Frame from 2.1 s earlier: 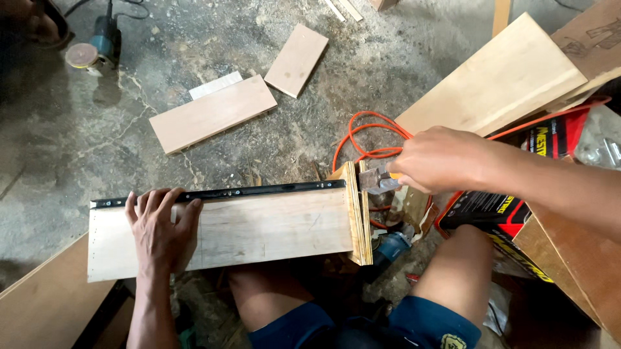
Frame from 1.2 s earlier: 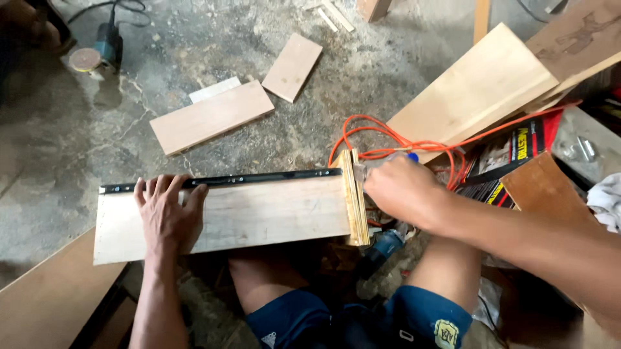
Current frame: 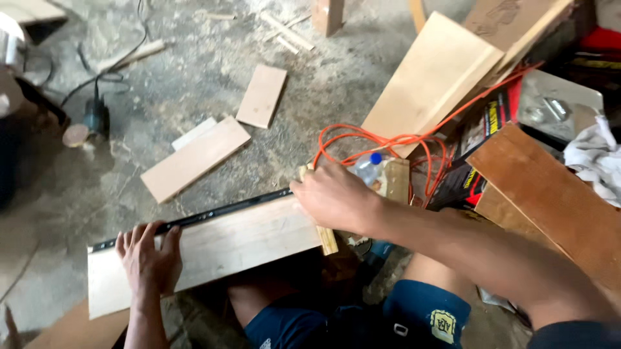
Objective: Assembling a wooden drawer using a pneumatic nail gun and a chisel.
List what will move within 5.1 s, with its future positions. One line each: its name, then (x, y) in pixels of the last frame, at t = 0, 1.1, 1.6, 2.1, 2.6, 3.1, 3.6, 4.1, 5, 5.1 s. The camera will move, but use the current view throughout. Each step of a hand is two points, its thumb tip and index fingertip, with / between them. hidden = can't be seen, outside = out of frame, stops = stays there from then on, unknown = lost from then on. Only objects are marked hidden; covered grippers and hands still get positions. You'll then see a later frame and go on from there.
clear plastic bottle with blue cap: (365, 170) (373, 186) (388, 280) (375, 285) (347, 285) (364, 280) (366, 276) (366, 277) (375, 309) (372, 310)
right hand: (321, 188)/(314, 189) (360, 193)/(392, 171) (391, 293)/(378, 256) (383, 311)/(368, 272) (376, 314)/(348, 290) (361, 284)/(361, 287) (358, 278)/(362, 265) (364, 273)/(359, 277) (372, 311)/(371, 315) (369, 311)/(366, 315)

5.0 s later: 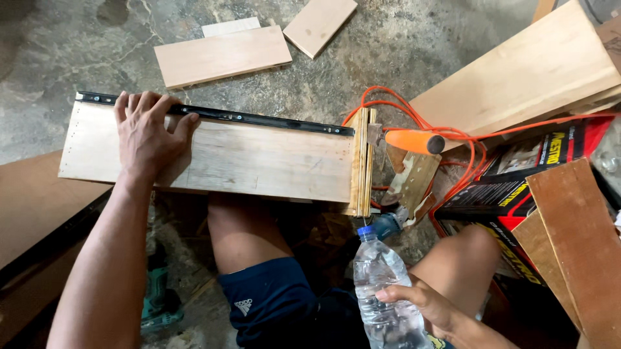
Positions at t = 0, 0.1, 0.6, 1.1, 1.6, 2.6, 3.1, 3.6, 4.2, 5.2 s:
wooden drawer with black slide rail: (221, 155) (220, 155) (222, 160) (218, 161) (217, 162) (234, 159) (231, 163) (227, 163) (228, 165) (221, 175)
chisel with orange handle: (407, 141) (407, 141) (407, 141) (407, 141) (407, 141) (407, 141) (407, 141) (381, 149) (395, 145) (386, 158)
clear plastic bottle with blue cap: (386, 293) (386, 293) (394, 276) (398, 258) (399, 258) (412, 165) stops
left hand: (196, 118)/(182, 107) (195, 118)/(181, 106) (194, 119)/(180, 109) (193, 120)/(180, 108) (193, 122)/(180, 107) (202, 123)/(182, 111) (198, 128)/(178, 118) (197, 128)/(173, 115) (200, 129)/(172, 117) (193, 133)/(165, 123)
right hand: (380, 293)/(371, 295) (378, 292)/(369, 294) (388, 272)/(380, 277) (390, 241)/(385, 245) (390, 239)/(381, 241) (395, 170)/(424, 156) (449, 196)/(501, 110) (396, 165)/(403, 176) (421, 156)/(423, 164) (420, 167)/(414, 176)

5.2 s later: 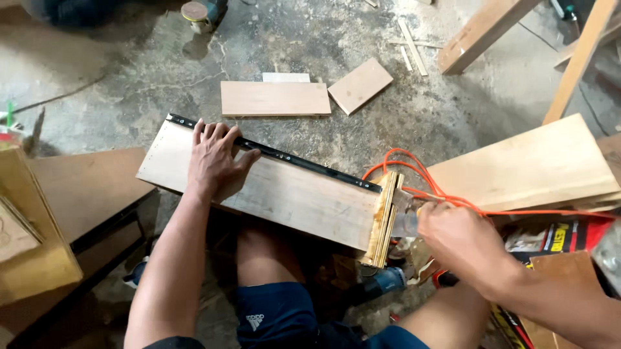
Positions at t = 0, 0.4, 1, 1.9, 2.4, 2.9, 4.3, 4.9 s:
wooden drawer with black slide rail: (272, 192) (274, 191) (272, 188) (266, 186) (267, 184) (265, 182) (260, 177) (269, 180)
chisel with orange handle: (415, 206) (437, 190) (445, 190) (452, 247) (451, 242) (455, 233) (429, 222) (435, 235)
right hand: (444, 218)/(437, 225) (452, 205)/(472, 202) (463, 202)/(472, 194) (468, 264)/(462, 248) (465, 258)/(455, 233) (476, 251)/(459, 225) (452, 232)/(449, 230) (480, 255)/(448, 229)

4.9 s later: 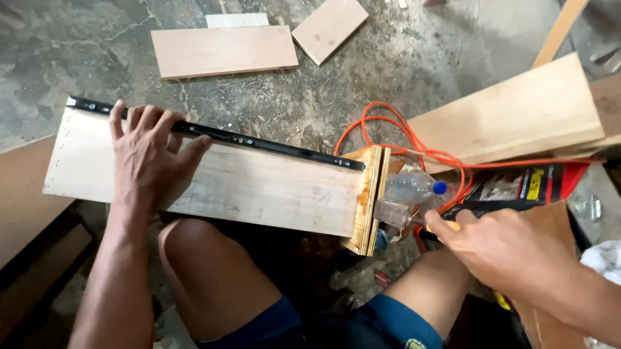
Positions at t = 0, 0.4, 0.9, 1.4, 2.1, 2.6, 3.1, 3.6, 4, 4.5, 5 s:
wooden drawer with black slide rail: (221, 178) (225, 178) (219, 183) (222, 185) (228, 182) (230, 182) (231, 182) (233, 177) (238, 181) (237, 182) (243, 181)
chisel with orange handle: (420, 221) (423, 216) (392, 212) (392, 212) (402, 214) (407, 213) (396, 212) (386, 211) (391, 212) (397, 217) hidden
right hand: (469, 242)/(435, 215) (462, 233)/(431, 209) (422, 215)/(426, 226) (419, 220)/(416, 220) (437, 223)/(425, 215) (448, 222)/(427, 211) (397, 209)/(401, 219) (401, 215)/(415, 231) (407, 216)/(417, 225) (412, 217)/(419, 221) (402, 209)/(410, 220)

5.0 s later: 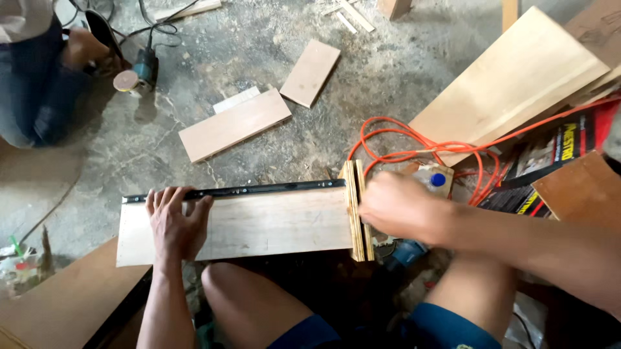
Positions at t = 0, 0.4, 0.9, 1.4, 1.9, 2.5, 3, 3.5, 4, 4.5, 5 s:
left hand: (215, 200)/(198, 191) (214, 201)/(198, 193) (315, 251)/(303, 194) (304, 251)/(302, 186) (300, 196)/(282, 175) (299, 201)/(275, 184) (300, 203)/(274, 184) (301, 207)/(275, 185) (301, 207)/(274, 186) (302, 206)/(277, 186) (298, 201)/(274, 186)
right hand: (376, 208)/(388, 216) (362, 245)/(367, 253) (346, 173)/(353, 181) (358, 204)/(364, 211) (365, 209)/(373, 212) (381, 219)/(395, 227) (386, 218)/(398, 225) (388, 218)/(399, 221) (400, 217)/(401, 219) (349, 202)/(360, 213) (378, 228)/(392, 235)

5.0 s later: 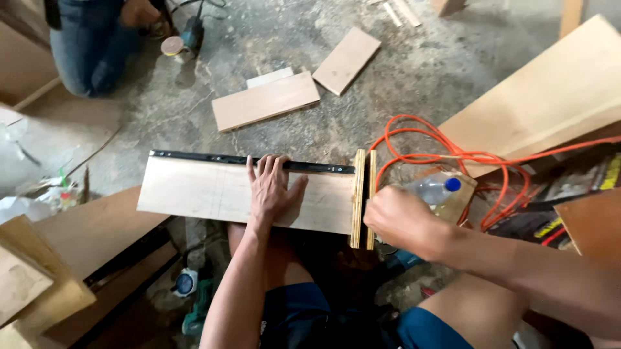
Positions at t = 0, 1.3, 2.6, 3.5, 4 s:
wooden drawer with black slide rail: (257, 193) (257, 192) (254, 188) (258, 161) (266, 148)
left hand: (308, 179)/(288, 162) (311, 181)/(291, 163) (308, 175)/(291, 161) (309, 120)/(296, 115) (320, 127)/(322, 102)
right hand: (380, 219)/(392, 228) (371, 188)/(381, 196) (368, 204)/(376, 210) (361, 205)/(373, 217) (360, 157)/(366, 163)

